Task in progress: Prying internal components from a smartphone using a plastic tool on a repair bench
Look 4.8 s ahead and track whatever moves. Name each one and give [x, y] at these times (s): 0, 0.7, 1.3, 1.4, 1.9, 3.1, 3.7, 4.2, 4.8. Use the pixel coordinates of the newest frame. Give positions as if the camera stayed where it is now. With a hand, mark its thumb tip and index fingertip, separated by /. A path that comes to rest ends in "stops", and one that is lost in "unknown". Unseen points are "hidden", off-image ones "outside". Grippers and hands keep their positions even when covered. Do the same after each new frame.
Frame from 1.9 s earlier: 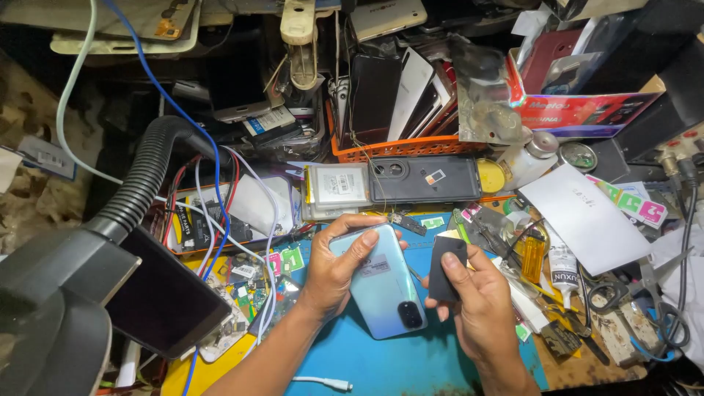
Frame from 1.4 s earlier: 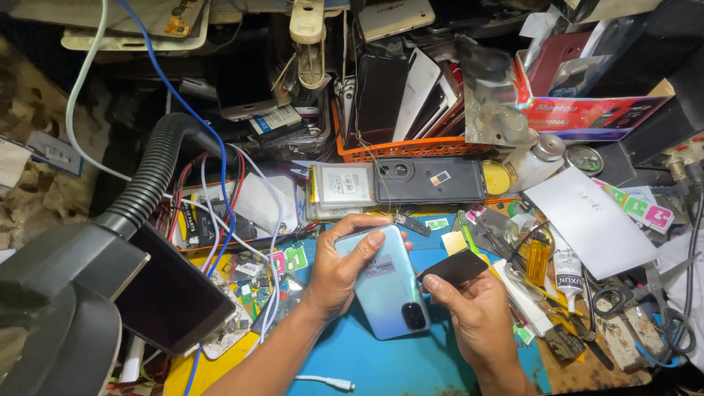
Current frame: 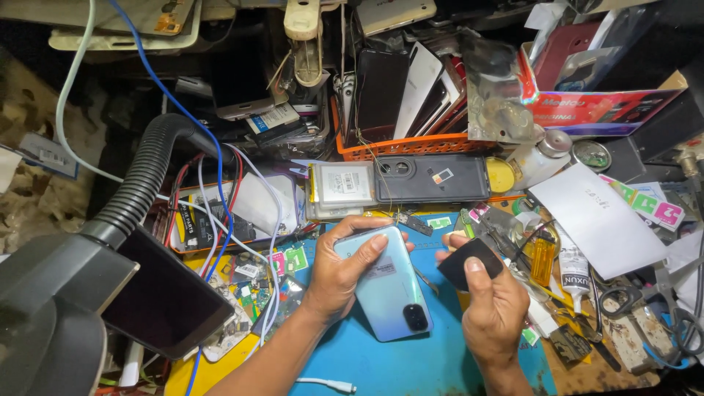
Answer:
black plastic pry card: [470, 264] [447, 279] [446, 278] [449, 278] [449, 281] [449, 284] [442, 284] [439, 281] [435, 279]
left hand: [385, 241]/[390, 226] [385, 247]/[401, 224] [391, 254]/[404, 229] [392, 254]/[405, 229] [397, 257]/[409, 230] [399, 262]/[410, 235] [396, 253]/[410, 235] [401, 249]/[413, 235] [399, 242]/[409, 228]
right hand: [472, 259]/[456, 241] [427, 271]/[425, 261] [424, 275]/[430, 259] [427, 271]/[429, 259] [425, 272]/[425, 260] [426, 275]/[427, 266] [424, 279]/[418, 281] [421, 275]/[411, 270] [419, 273]/[417, 279]

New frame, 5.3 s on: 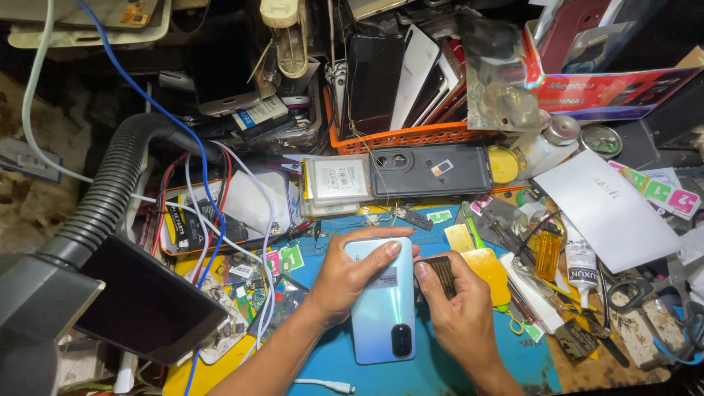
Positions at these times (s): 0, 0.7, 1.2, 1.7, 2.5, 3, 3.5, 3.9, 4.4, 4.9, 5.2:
black plastic pry card: [437, 276] [437, 258] [435, 248] [435, 253] [431, 254] [436, 260] [435, 267] [434, 265] [434, 264] [433, 259] [433, 255]
right hand: [420, 267]/[416, 272] [421, 246]/[421, 258] [418, 240]/[417, 251] [414, 242]/[413, 246] [414, 242]/[408, 245] [419, 254]/[416, 260] [420, 260]/[413, 270] [414, 259]/[410, 263] [414, 261]/[412, 262] [414, 255]/[415, 263] [417, 249]/[410, 253]

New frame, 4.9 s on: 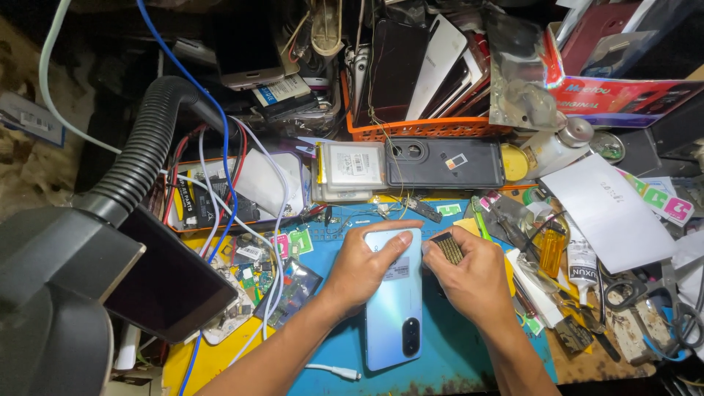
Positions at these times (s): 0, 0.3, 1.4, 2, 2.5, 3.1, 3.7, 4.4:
left hand: [409, 234]/[422, 226] [417, 239]/[428, 227] [424, 237]/[434, 228] [424, 245]/[434, 236] [421, 243]/[429, 234] stops
right hand: [427, 245]/[427, 252] [432, 239]/[423, 243] [431, 230]/[426, 239] [434, 245]/[430, 250] [431, 237]/[424, 242] [434, 237]/[428, 241] [443, 229]/[431, 232] [437, 239]/[429, 232]

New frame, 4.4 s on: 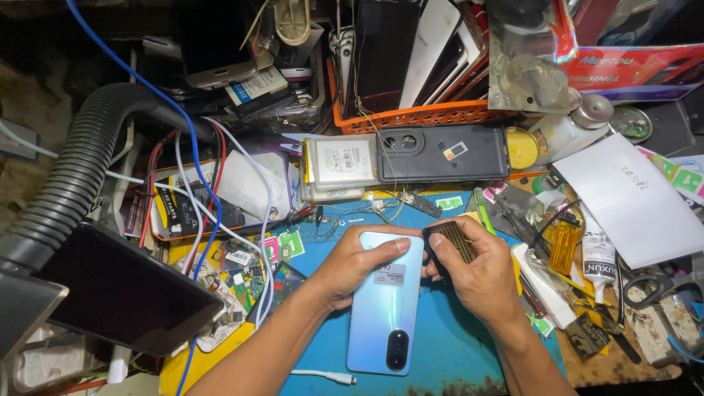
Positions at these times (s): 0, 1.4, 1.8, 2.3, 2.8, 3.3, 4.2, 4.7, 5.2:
black plastic pry card: [450, 244] [465, 280] [450, 282] stops
small thin metal blade: hidden hidden hidden [521, 268] [549, 226] [436, 257] stops
left hand: [413, 245]/[427, 234] [407, 254]/[408, 247] [407, 266]/[413, 251] [412, 263]/[420, 251] [413, 262]/[419, 250] [415, 260]/[420, 252] [415, 258]/[420, 251] [413, 263]/[421, 255] [413, 264]/[420, 256]
right hand: [434, 240]/[426, 232] [454, 258]/[449, 244] [558, 271]/[545, 256] [536, 276]/[524, 267] [557, 237]/[552, 230] [444, 264]/[438, 260] [443, 256]/[439, 259] [439, 260]/[434, 258] [438, 257]/[429, 261]

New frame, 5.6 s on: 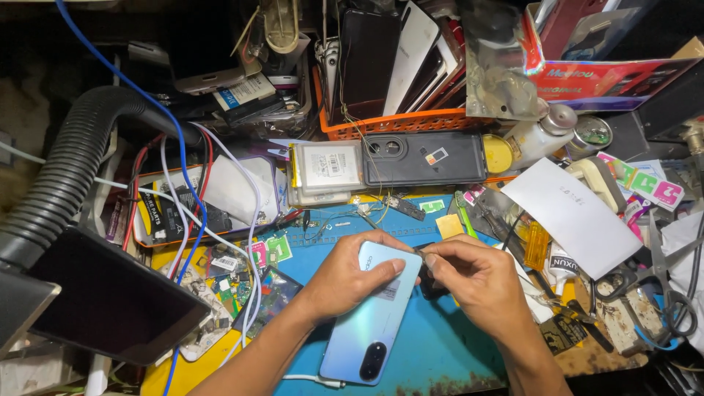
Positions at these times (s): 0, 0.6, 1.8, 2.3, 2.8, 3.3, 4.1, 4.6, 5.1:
light blue smartphone: [371, 312] [382, 297] [380, 296] [379, 296] [379, 296] [380, 296] [379, 296] [380, 301] [381, 303]
left hand: [402, 264]/[409, 256] [392, 241]/[398, 232] [390, 243]/[396, 230] [393, 240]/[403, 225] [393, 241]/[401, 226] [393, 240]/[400, 225] [392, 242]/[400, 226] [393, 252]/[400, 233] [395, 256]/[402, 235]
right hand: [428, 259]/[419, 258] [422, 265]/[421, 259] [417, 263]/[413, 255] [416, 263]/[412, 253] [424, 265]/[422, 260] [419, 265]/[419, 254] [417, 261]/[414, 263] [417, 267]/[416, 276] [419, 271]/[414, 268]

